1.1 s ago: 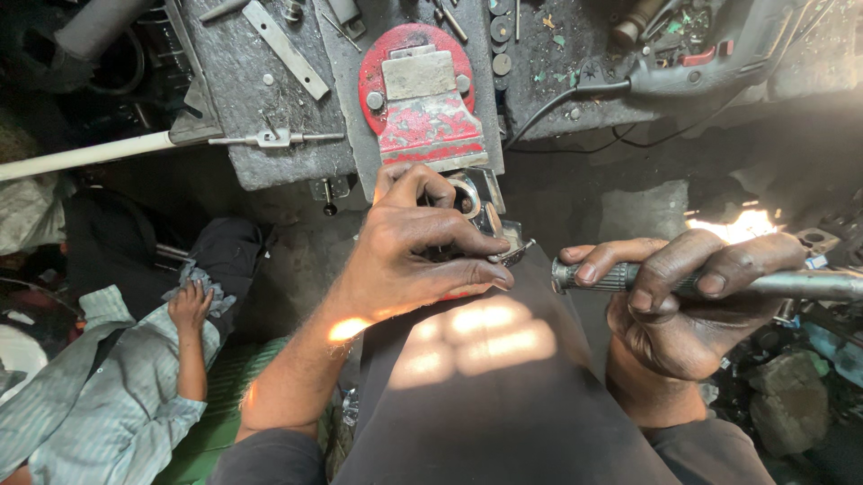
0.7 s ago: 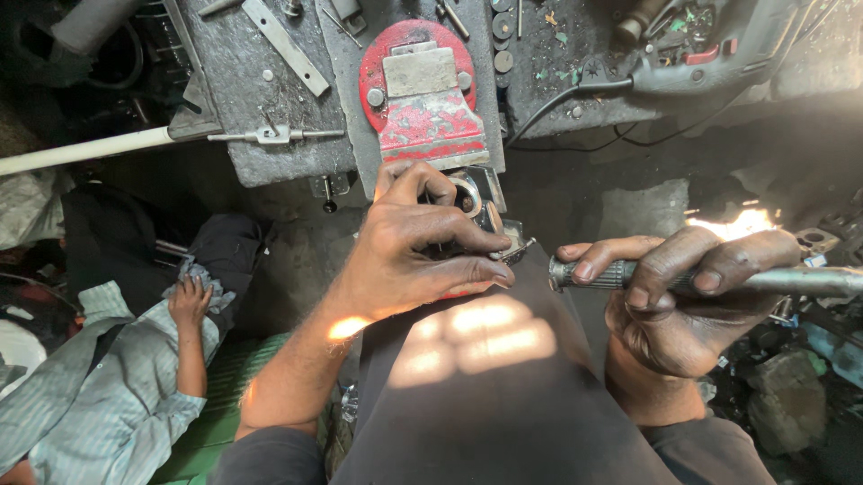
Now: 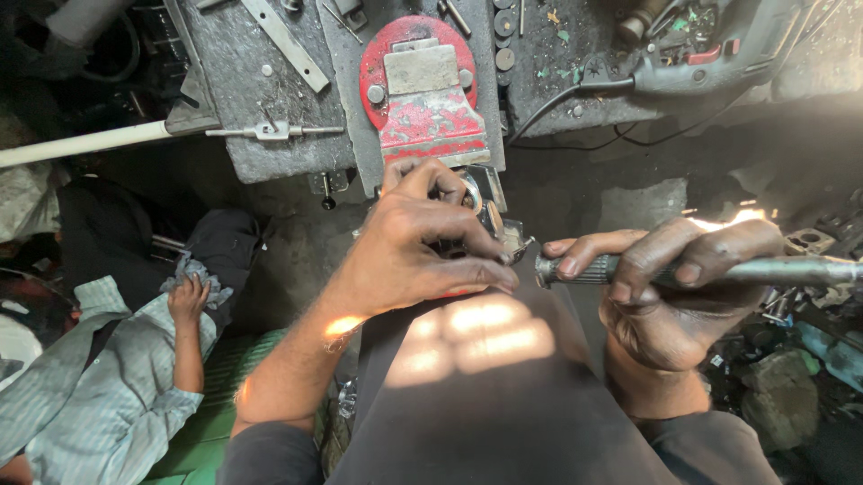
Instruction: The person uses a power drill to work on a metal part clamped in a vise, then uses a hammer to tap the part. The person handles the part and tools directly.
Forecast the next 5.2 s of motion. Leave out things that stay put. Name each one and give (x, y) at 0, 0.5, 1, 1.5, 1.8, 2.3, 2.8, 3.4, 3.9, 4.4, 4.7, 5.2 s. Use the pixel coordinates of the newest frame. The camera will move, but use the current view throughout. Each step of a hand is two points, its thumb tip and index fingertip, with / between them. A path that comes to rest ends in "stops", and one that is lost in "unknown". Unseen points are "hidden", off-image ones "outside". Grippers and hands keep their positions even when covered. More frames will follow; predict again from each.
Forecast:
steel shaft with splined end: (701, 271) (806, 263) (664, 284) (796, 277) (754, 280) (745, 237) (719, 229) (701, 218) (590, 135) (740, 129) (748, 146) (594, 217)
small metal punch: hidden (499, 268) (498, 270) (496, 271) (498, 262) (491, 248) (496, 251) (496, 247) hidden hidden hidden hidden
left hand: (504, 291)/(500, 248) (497, 301)/(492, 270) (490, 292)/(482, 264) (489, 299)/(486, 273) (494, 295)/(486, 268) (498, 278)/(480, 248) (498, 290)/(486, 257) (498, 280)/(483, 251) (496, 282)/(486, 253) (492, 279)/(479, 255) stops
right hand: (629, 280)/(700, 258) (660, 286)/(689, 257) (558, 285)/(549, 264) (661, 246)/(710, 227) (660, 237)/(718, 227) (684, 241)/(763, 222) (652, 227)/(728, 212) (625, 236)/(682, 211) (579, 182)/(605, 143) (666, 176)/(663, 138) (687, 199)/(697, 146) (594, 250)/(602, 221)

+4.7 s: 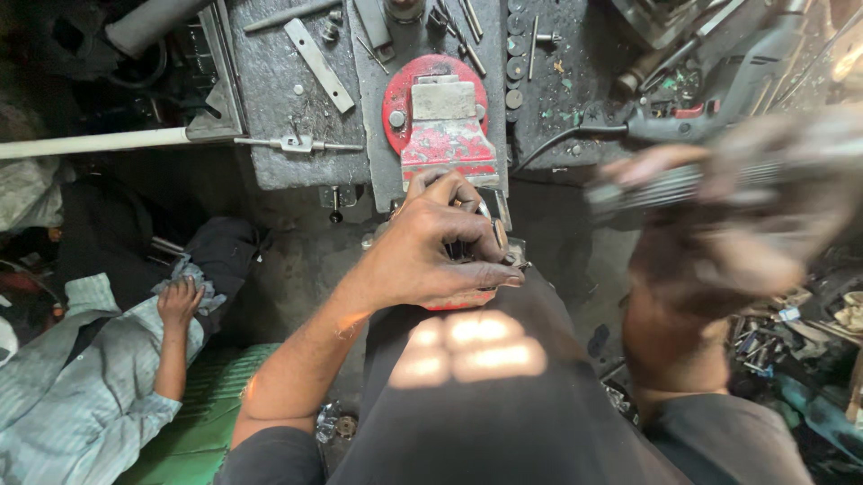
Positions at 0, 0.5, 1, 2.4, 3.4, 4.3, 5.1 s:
steel shaft with splined end: (755, 175) (609, 232) (782, 266) (781, 284) (766, 201) (744, 198) (767, 219)
small metal punch: hidden hidden (505, 268) (506, 274) (408, 237) (506, 251) (510, 262)
left hand: (506, 290)/(493, 265) (502, 291)/(489, 264) (498, 297)/(490, 269) (493, 299)/(489, 275) (399, 245)/(407, 224) (505, 275)/(507, 250) (497, 282)/(509, 263)
right hand: (697, 219)/(709, 172) (606, 262)/(616, 236) (721, 270)/(717, 249) (681, 309)/(683, 248) (712, 213)/(753, 206) (696, 202)/(735, 194) (660, 253)/(673, 201)

